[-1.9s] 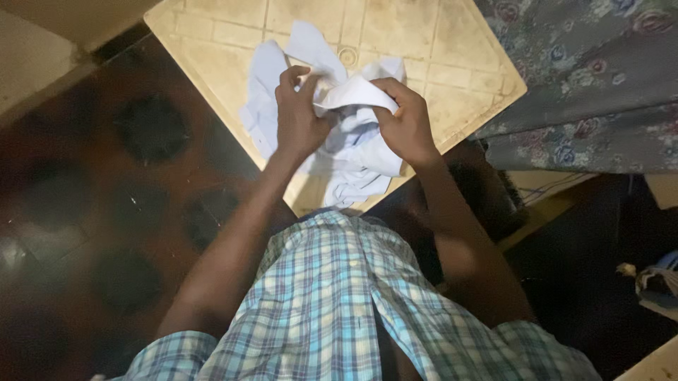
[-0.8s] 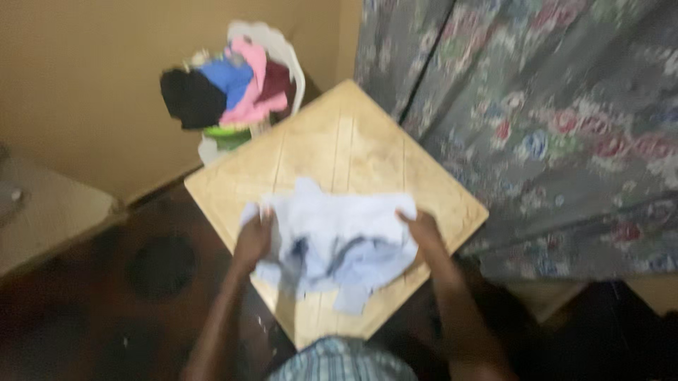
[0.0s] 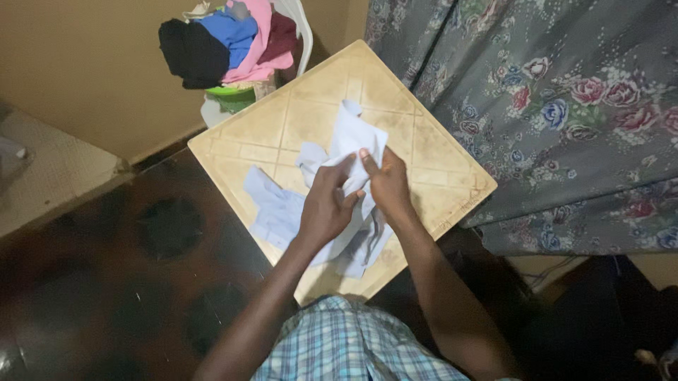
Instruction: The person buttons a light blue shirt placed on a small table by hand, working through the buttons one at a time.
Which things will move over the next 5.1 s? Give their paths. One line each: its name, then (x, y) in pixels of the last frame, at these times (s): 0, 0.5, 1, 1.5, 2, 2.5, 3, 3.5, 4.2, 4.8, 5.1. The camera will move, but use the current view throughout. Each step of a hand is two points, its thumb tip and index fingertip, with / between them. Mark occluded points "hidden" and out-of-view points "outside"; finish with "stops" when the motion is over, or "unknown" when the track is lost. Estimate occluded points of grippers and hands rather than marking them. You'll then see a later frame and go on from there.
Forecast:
light blue button-up shirt: (344, 175) (406, 134) (404, 126) (399, 148) (355, 141) (346, 131) (343, 153) (335, 158) (336, 163) stops
left hand: (357, 196)/(349, 164) (351, 214)/(340, 200) (296, 161)/(294, 143) (294, 167)/(288, 158) (378, 196)/(343, 158) (329, 185)/(324, 185) (331, 212)/(323, 210) (328, 194)/(328, 187) (331, 220)/(330, 217) (321, 214)/(331, 212) (322, 208)/(328, 199)
right hand: (360, 156)/(360, 151) (483, 61)/(475, 38) (535, 29)/(531, 22) unknown

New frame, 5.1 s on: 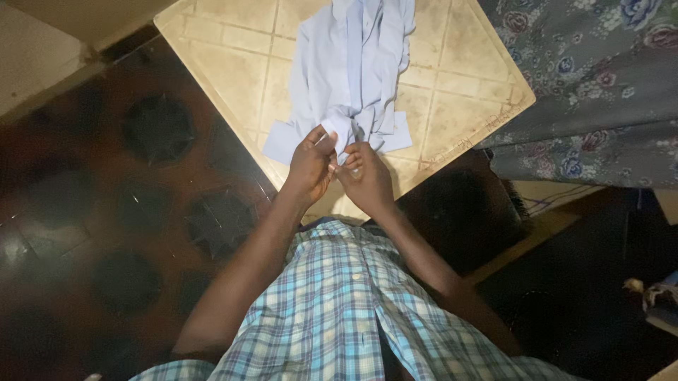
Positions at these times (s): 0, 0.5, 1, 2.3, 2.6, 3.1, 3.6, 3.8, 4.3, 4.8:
left hand: (332, 131)/(339, 120) (347, 147)/(347, 141) (354, 141)/(359, 140) (348, 142)/(354, 145) (340, 113)/(355, 116) (337, 113)/(336, 110) (352, 130)/(347, 128) (346, 124)/(344, 124) (355, 133)/(359, 139) (342, 118)/(360, 120)
right hand: (334, 167)/(347, 152) (363, 169)/(364, 160) (366, 162)/(371, 158) (363, 168)/(363, 158) (367, 150)/(365, 141) (364, 143)/(363, 133) (360, 152)/(366, 139) (358, 157)/(363, 145) (355, 156)/(364, 149) (359, 171)/(365, 168)

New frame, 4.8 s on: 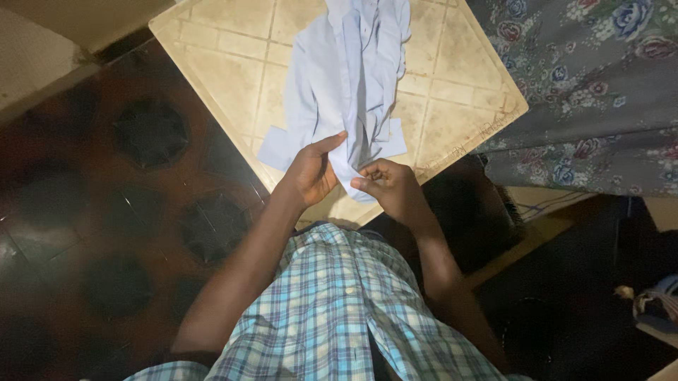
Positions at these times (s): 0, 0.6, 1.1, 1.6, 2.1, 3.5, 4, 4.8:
left hand: (338, 130)/(356, 132) (335, 126)/(345, 131) (345, 136)/(349, 141) (343, 137)/(346, 138) (338, 132)/(341, 134) (340, 135)/(336, 133) (346, 146)/(342, 129) (345, 126)/(344, 138)
right hand: (355, 183)/(361, 179) (380, 181)/(384, 181) (351, 140)/(356, 138) (355, 140)/(355, 139) (352, 148)/(353, 141) (355, 160)/(355, 137) (367, 134)/(360, 134) (351, 160)/(352, 155)

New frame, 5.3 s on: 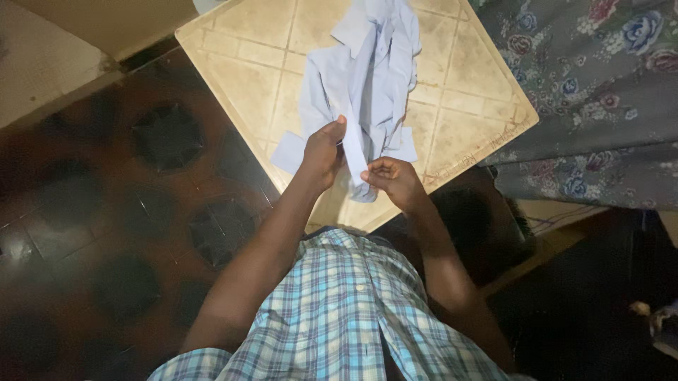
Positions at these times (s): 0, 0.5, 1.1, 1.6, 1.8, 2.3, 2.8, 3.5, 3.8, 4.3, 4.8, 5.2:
light blue button-up shirt: (358, 93) (365, 85) (362, 92) (362, 92) (363, 96) (363, 95) (363, 96) (361, 99) (363, 103) (361, 113) (359, 125) (357, 124)
left hand: (341, 118)/(354, 126) (364, 140)/(354, 156) (357, 139)/(356, 138) (351, 133)/(356, 141) (352, 130)/(354, 141) (354, 135)/(353, 137) (351, 131)/(354, 140) (349, 132)/(353, 131) (347, 129)/(345, 120) (343, 119)/(332, 106) (333, 104)/(315, 86) (329, 105)/(304, 92)
right hand: (365, 175)/(365, 171) (365, 124)/(368, 129) (367, 131)/(368, 129) (364, 140)/(363, 139) (358, 151)/(358, 150) (366, 132)/(368, 137) (364, 138)/(363, 140) (365, 148)/(367, 149) (364, 153)/(365, 155) (362, 183)/(364, 185) (379, 189)/(382, 190) (386, 197)/(389, 199)

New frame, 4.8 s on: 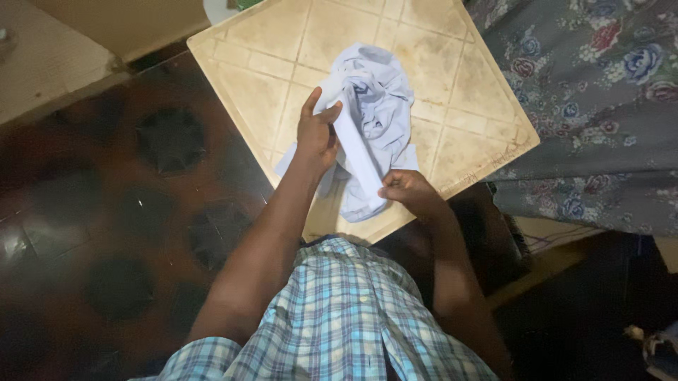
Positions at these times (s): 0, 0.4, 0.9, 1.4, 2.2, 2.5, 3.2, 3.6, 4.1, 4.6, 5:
light blue button-up shirt: (363, 129) (361, 128) (360, 128) (335, 111) (324, 114) (340, 135) (351, 112) (343, 107) (337, 108) (336, 111) (331, 104)
left hand: (339, 107)/(322, 89) (335, 109)/(311, 95) (320, 80)/(303, 59) (253, 15)/outside outside/(192, 4) (277, 33)/(257, 17) (359, 165)/(354, 181) (360, 160)/(351, 155) (351, 194)/(342, 185) (327, 186)/(327, 185) (254, 126)/(247, 131)
right hand: (380, 193)/(383, 195) (386, 202)/(389, 204) (388, 180)/(389, 178) (387, 171)/(375, 178) (395, 209)/(392, 198) (375, 199)/(371, 197) (368, 186)/(369, 172) (375, 175)/(372, 170) (364, 182)/(365, 178) (359, 182)/(358, 180) (371, 145)/(386, 142)

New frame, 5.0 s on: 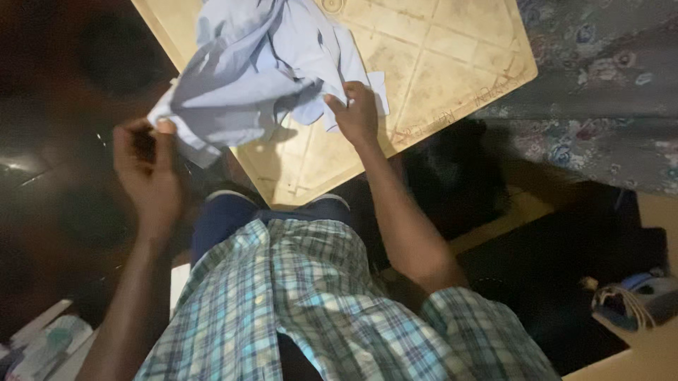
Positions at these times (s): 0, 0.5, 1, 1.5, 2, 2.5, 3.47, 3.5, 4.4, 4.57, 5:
light blue button-up shirt: (265, 69) (304, 80) (319, 66) (328, 64) (336, 77) (312, 60) (318, 78) (317, 76) (318, 61) (316, 60) (308, 63)
left hand: (168, 128)/(164, 134) (280, 141)/(272, 142) (251, 146)/(247, 149) (261, 136)/(257, 140) (278, 124)/(271, 126) (276, 136)/(267, 135) (314, 143)/(300, 133) (315, 143)/(301, 132) (318, 134)/(318, 134) (315, 132)/(314, 133) (299, 120)/(298, 119)
right hand: (332, 101)/(348, 93) (331, 159)/(333, 143) (414, 37)/(425, 26) (354, 111)/(369, 107) (349, 132)/(360, 119) (369, 110)/(370, 111) (325, 142)/(325, 138) (326, 141)/(326, 137) (328, 130)/(328, 129) (328, 129)/(326, 125) (338, 122)/(335, 113)

